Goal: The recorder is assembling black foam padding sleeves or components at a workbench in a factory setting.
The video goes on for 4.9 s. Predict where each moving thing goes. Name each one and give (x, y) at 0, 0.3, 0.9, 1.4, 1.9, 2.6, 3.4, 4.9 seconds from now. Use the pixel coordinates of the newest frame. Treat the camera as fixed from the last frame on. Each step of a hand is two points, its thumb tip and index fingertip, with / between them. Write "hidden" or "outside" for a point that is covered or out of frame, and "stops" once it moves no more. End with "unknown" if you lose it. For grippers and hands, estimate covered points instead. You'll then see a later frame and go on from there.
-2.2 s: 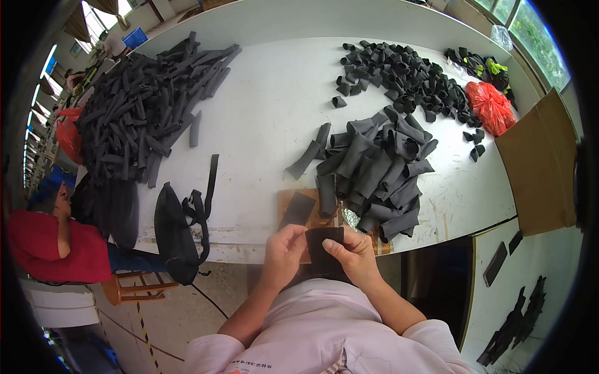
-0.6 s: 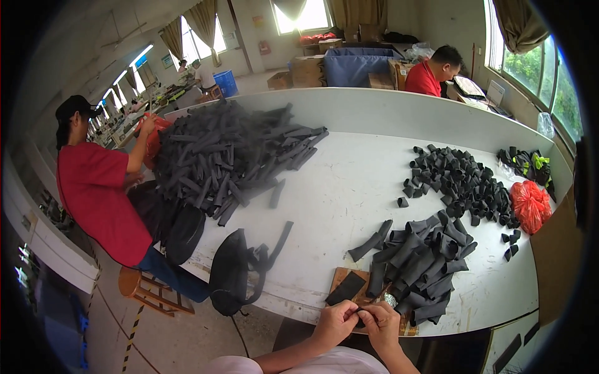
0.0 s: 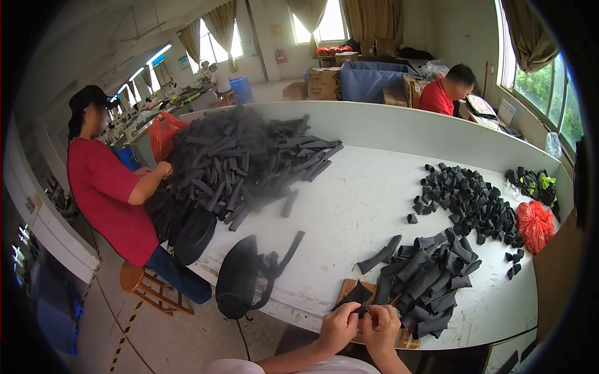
black fabric sleeve: (361, 310) (362, 317) (358, 308) (366, 337) (379, 325) (375, 298) (381, 303) (389, 304)
left hand: (357, 313)/(358, 306) (362, 315)/(362, 313) (353, 317)/(354, 310) (356, 340)/(370, 325) (373, 321)/(375, 313) (368, 289)/(383, 279) (379, 298)/(379, 282) (391, 295)/(395, 294)
right hand: (368, 313)/(371, 311) (364, 315)/(367, 312) (361, 317)/(362, 317) (371, 324)/(370, 328) (386, 317)/(390, 318) (390, 288)/(387, 300) (389, 294)/(384, 305) (376, 314)/(383, 311)

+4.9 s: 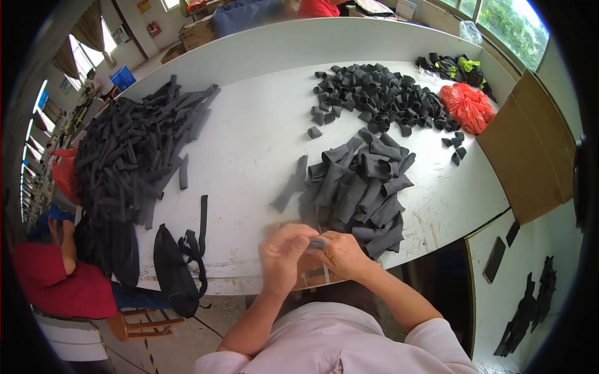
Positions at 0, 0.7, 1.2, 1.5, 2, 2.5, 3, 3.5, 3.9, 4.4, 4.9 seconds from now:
black fabric sleeve: (316, 243) (295, 241) (306, 240) (309, 243) (330, 163) hidden hidden hidden hidden hidden hidden
black fabric sleeve: hidden hidden hidden hidden (286, 247) (288, 252) (305, 256) (317, 269) (323, 267) (315, 270) (318, 270)
left hand: (305, 239)/(311, 234) (264, 233)/(275, 235) (287, 236)/(293, 233) (301, 237)/(302, 235) (274, 237)/(263, 230) (271, 251)/(277, 250) (293, 271)/(285, 261) (303, 265)/(305, 262) (297, 268)/(296, 261) (300, 271)/(302, 272) (305, 281)/(302, 274)
right hand: (310, 255)/(319, 248) (303, 254)/(319, 249) (305, 253)/(321, 251) (305, 255)/(322, 253) (327, 188)/(324, 214) (299, 281)/(308, 263) (312, 269)/(325, 272) (307, 278)/(312, 268) (319, 272)/(324, 264) (327, 278)/(324, 268) (327, 280)/(323, 267)

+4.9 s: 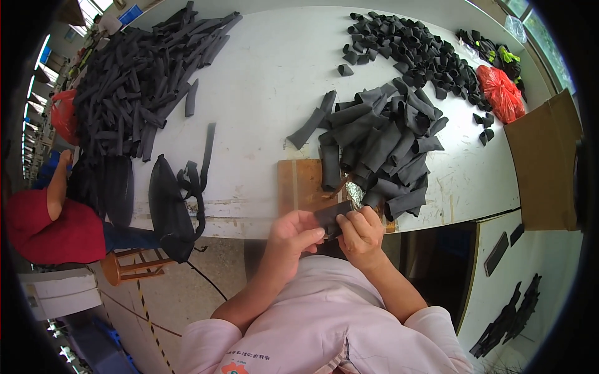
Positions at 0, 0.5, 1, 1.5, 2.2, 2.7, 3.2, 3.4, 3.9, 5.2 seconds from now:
black fabric sleeve: (333, 219) (317, 220) (318, 215) (316, 211) (309, 200) (321, 216) (327, 217) (337, 209) (326, 178) (342, 187)
left hand: (321, 230)/(318, 222) (308, 217)/(310, 214) (319, 214)/(316, 210) (317, 213)/(311, 212) (312, 214)/(311, 206) (315, 217)/(317, 203) (325, 211)/(324, 203) (326, 201)/(330, 185) (311, 167)/(324, 155) (356, 193)/(350, 183)
right hand: (343, 232)/(342, 217) (322, 239)/(326, 219) (324, 212)/(323, 211) (321, 214)/(322, 210) (323, 208)/(323, 209) (329, 207)/(328, 213) (335, 208)/(340, 211) (349, 196)/(355, 201) (339, 167)/(336, 181) (336, 201)/(335, 190)

